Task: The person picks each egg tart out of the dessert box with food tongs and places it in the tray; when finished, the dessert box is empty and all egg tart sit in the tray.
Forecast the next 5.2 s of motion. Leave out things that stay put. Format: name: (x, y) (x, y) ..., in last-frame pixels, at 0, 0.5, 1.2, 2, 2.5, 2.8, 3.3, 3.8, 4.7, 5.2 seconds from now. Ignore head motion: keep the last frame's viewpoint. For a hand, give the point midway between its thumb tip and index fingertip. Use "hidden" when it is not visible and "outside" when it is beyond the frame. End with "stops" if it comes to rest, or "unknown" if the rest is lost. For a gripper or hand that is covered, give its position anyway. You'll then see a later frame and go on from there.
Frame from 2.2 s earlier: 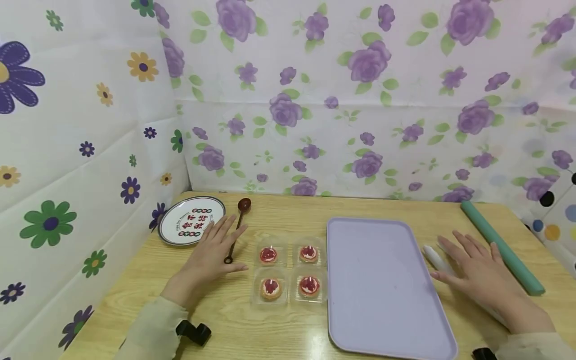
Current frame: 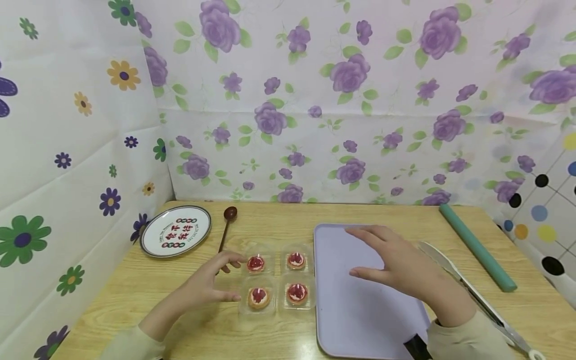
clear plastic dessert box lid: (258, 297) (258, 297) (258, 297) (258, 297) (256, 296) (256, 295) (259, 292) (266, 288) (289, 288) (281, 297)
left hand: (243, 274) (243, 283) (240, 289) (244, 294) (245, 294) (244, 295) (246, 294) (247, 293) (246, 292) (252, 291)
right hand: (343, 248) (306, 263) (273, 282) (249, 289) (247, 292) (247, 289) (249, 283) (255, 280) (278, 284) (274, 292)

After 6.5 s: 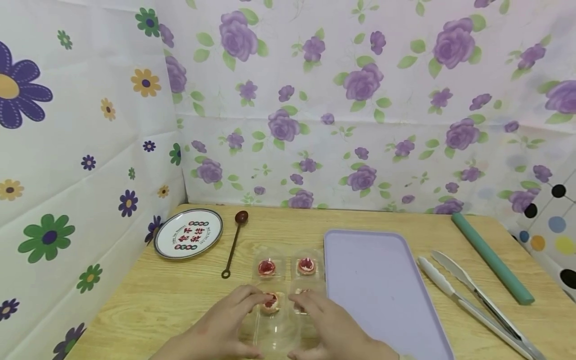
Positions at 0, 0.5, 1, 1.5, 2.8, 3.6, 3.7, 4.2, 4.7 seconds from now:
clear plastic dessert box lid: (275, 327) (271, 340) (269, 344) stops
left hand: (267, 321) (265, 333) (261, 337) (260, 336) (277, 288) (292, 290) (293, 291) stops
right hand: (283, 320) (281, 334) (277, 338) (278, 337) (300, 292) (304, 286) (303, 288) (301, 291) (300, 294)

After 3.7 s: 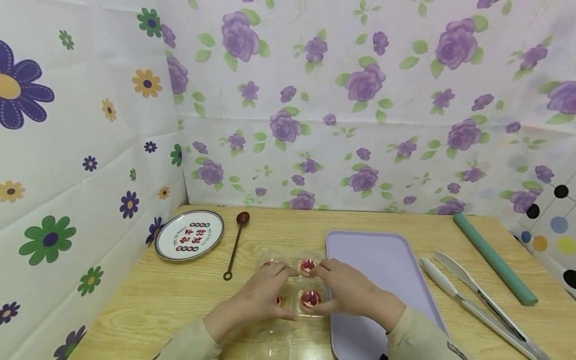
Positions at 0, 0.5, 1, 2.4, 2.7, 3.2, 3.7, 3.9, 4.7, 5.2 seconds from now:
clear plastic dessert box lid: (310, 299) (310, 300) (311, 301) (313, 298) (320, 291) (330, 287) (336, 287) (336, 287) (314, 298) (315, 300)
left hand: (296, 292) (297, 295) (298, 295) (298, 299) (298, 298) (298, 297) (299, 297) (301, 293) (311, 296) (308, 300)
right hand: (306, 289) (303, 293) (302, 295) (307, 289) (313, 283) (319, 280) (325, 279) (325, 280) (318, 288) (322, 289)

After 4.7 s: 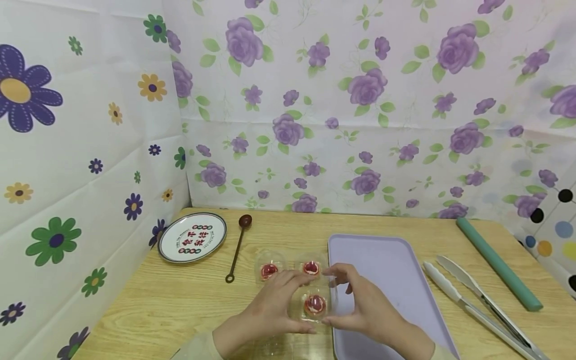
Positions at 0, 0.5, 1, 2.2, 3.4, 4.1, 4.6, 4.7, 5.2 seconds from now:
clear plastic dessert box lid: (316, 301) (317, 303) (318, 321) (315, 345) stops
left hand: (313, 299) (310, 302) (312, 317) (304, 340) (293, 314) (268, 263) (262, 261) (262, 262) (258, 264)
right hand: (320, 291) (324, 292) (330, 309) (320, 343) (319, 334) (308, 291) (289, 259) (285, 258) (267, 256)

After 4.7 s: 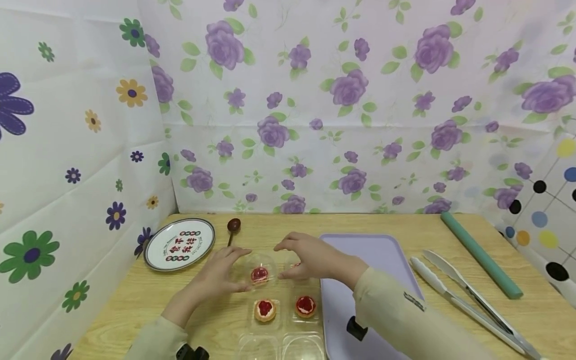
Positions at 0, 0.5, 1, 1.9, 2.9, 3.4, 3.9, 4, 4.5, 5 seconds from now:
clear plastic dessert box lid: (259, 273) (259, 273) (258, 271) (259, 271) (263, 257) (272, 250) (271, 253) (269, 253) (265, 257) (261, 253)
left hand: (251, 266) (247, 267) (247, 272) (248, 272) (249, 271) (249, 265) (257, 262) (258, 262) (255, 260) (250, 251)
right hand: (274, 260) (256, 259) (249, 266) (250, 267) (253, 253) (264, 244) (266, 247) (266, 248) (269, 249) (270, 242)

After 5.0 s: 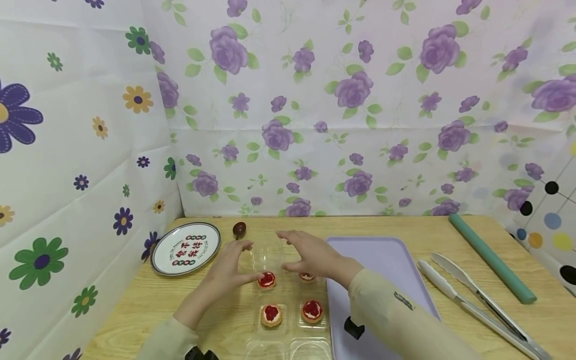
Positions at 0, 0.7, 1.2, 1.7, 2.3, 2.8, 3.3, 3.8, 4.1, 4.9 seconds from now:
clear plastic dessert box lid: (266, 257) (269, 242) (271, 242) (271, 247) (271, 249) (271, 251) (271, 251) (271, 251) (271, 251) hidden
left hand: (256, 255) (259, 238) (262, 239) (261, 244) (261, 244) (261, 237) (262, 235) (276, 247) (281, 254) (288, 268)
right hand: (276, 246) (279, 234) (280, 236) (279, 242) (279, 245) (276, 241) (278, 236) (285, 243) (292, 250) (296, 267)

